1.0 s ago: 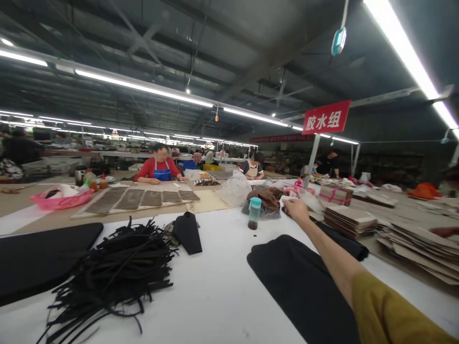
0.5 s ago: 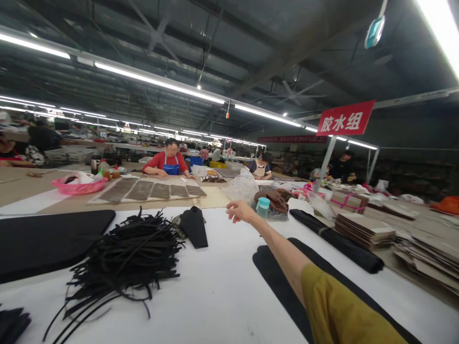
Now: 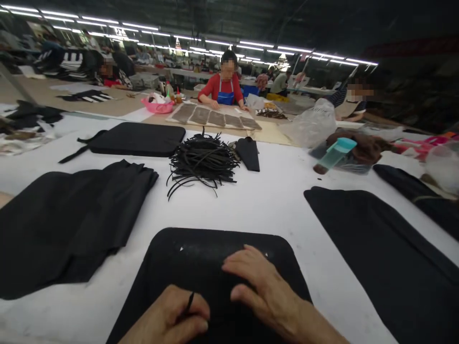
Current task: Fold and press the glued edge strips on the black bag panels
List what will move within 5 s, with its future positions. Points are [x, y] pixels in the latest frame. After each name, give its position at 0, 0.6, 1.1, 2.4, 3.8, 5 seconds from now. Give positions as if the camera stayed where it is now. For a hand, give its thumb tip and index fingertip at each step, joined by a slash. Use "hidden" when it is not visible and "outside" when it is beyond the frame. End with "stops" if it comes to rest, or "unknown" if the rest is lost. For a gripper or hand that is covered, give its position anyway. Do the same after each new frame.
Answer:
black bag panel with slit: [215, 296] [224, 309] [211, 302] [217, 299] [216, 299] [223, 310]
thin black edge strip: [217, 320] [228, 296] [224, 269] [224, 257] [226, 258] [221, 261]
thin black edge strip: [190, 302] [130, 285] [114, 276] [120, 282] [119, 284] [159, 263]
left hand: [202, 324]/[206, 328] [185, 286]/[182, 298] [169, 265]/[165, 272] [175, 251]/[173, 258] [174, 252]/[173, 257] [203, 282]/[222, 267]
right hand: [233, 291]/[227, 275] [273, 296]/[268, 302] [271, 268]/[277, 284] [268, 256]/[272, 269] [268, 257]/[274, 268] [233, 272]/[222, 256]

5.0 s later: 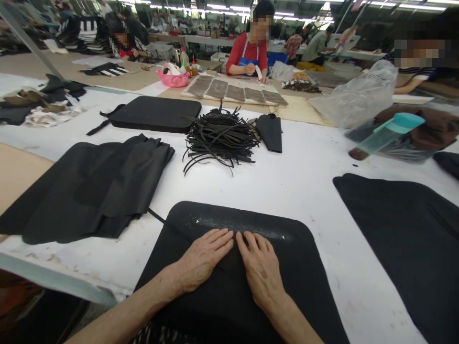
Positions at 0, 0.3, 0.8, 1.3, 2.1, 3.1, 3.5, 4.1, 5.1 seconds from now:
black bag panel with slit: [235, 282] [235, 283] [230, 276] [232, 288] [228, 267] [227, 267] [234, 269] [234, 267] [238, 275]
thin black edge strip: [176, 232] [176, 230] [152, 235] [177, 263] [242, 226] [243, 225] [241, 224] [241, 223] [249, 225]
left hand: [216, 255]/[236, 244] [209, 254]/[233, 243] [166, 245]/[194, 233] [220, 277]/[229, 287] [196, 216]/[193, 220] [196, 215]/[194, 219] [197, 215]/[194, 219] [196, 214]/[195, 215] [195, 230]/[214, 219]
right hand: [247, 250]/[236, 234] [251, 251]/[241, 235] [295, 259]/[287, 245] [235, 282]/[228, 277] [286, 232]/[289, 243] [287, 230]/[289, 242] [288, 230]/[291, 242] [287, 230]/[291, 242] [291, 233]/[291, 241]

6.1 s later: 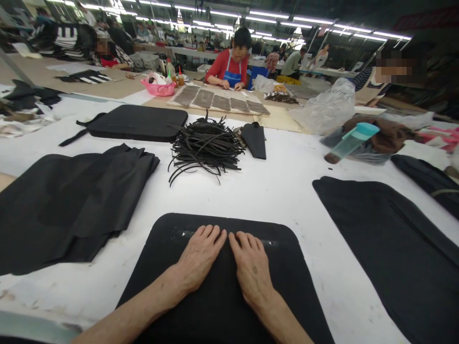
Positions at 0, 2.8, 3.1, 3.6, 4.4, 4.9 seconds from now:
black bag panel with slit: [226, 289] hidden hidden [296, 245] [219, 284] [219, 283]

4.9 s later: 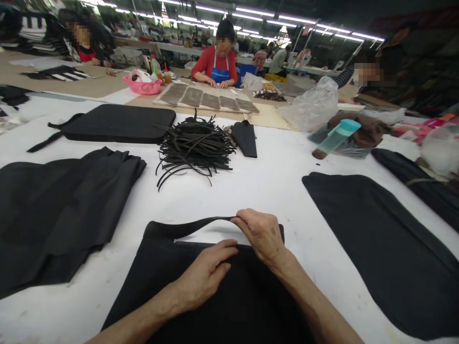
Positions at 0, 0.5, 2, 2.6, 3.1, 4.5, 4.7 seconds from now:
black bag panel with slit: [212, 294] [216, 299] [215, 266] [212, 295] stops
left hand: [228, 267]/[244, 254] [246, 249]/[248, 255] unknown
right hand: [233, 219]/[237, 224] [264, 231]/[261, 228] [264, 250]/[257, 255] [260, 250]/[254, 251] [257, 253]/[251, 254] [225, 250]/[219, 251] [226, 256]/[219, 252]

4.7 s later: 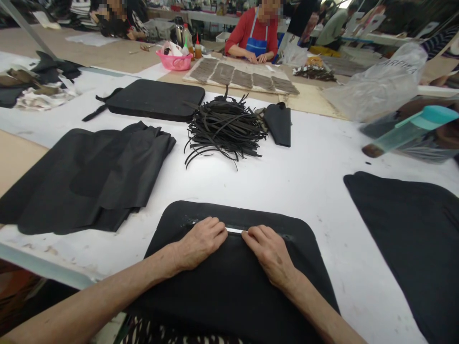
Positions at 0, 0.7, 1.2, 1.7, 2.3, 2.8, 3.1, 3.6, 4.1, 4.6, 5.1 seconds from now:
black bag panel with slit: [233, 272] [229, 275] [231, 277] [228, 278] [234, 271] [230, 276] [231, 277] [232, 274] [232, 273] [224, 273] [226, 274]
left hand: [221, 238]/[225, 238] [204, 240]/[217, 238] [185, 238]/[203, 235] [183, 236]/[200, 230] [180, 230]/[190, 228] [181, 228]/[193, 226] [195, 224]/[203, 224] [197, 222]/[200, 225] [198, 219]/[201, 221] stops
right hand: [248, 242]/[241, 236] [268, 249]/[258, 242] [299, 253]/[288, 245] [300, 258]/[286, 243] [212, 243]/[201, 233] [233, 240]/[227, 239] [232, 232]/[228, 229] [218, 226]/[215, 227] [214, 226]/[215, 222] [259, 231]/[254, 229] [265, 226]/[264, 231]

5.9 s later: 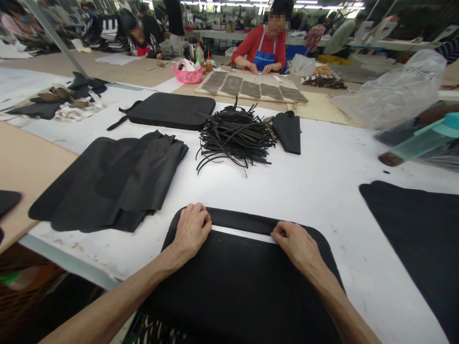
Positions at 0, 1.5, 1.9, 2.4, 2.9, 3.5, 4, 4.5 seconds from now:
left hand: [207, 221]/[209, 226] [215, 243]/[231, 227] [223, 245]/[253, 234] [225, 242]/[237, 229] [234, 244]/[253, 233] [240, 245]/[253, 233] [249, 245]/[264, 233] [262, 248]/[278, 237]
right hand: [280, 235]/[278, 239] [282, 234]/[278, 239] [281, 233]/[278, 238] [280, 233]/[277, 239] [284, 239]/[280, 236] [290, 239]/[292, 236] [290, 239]/[294, 235] [295, 237]/[300, 235]

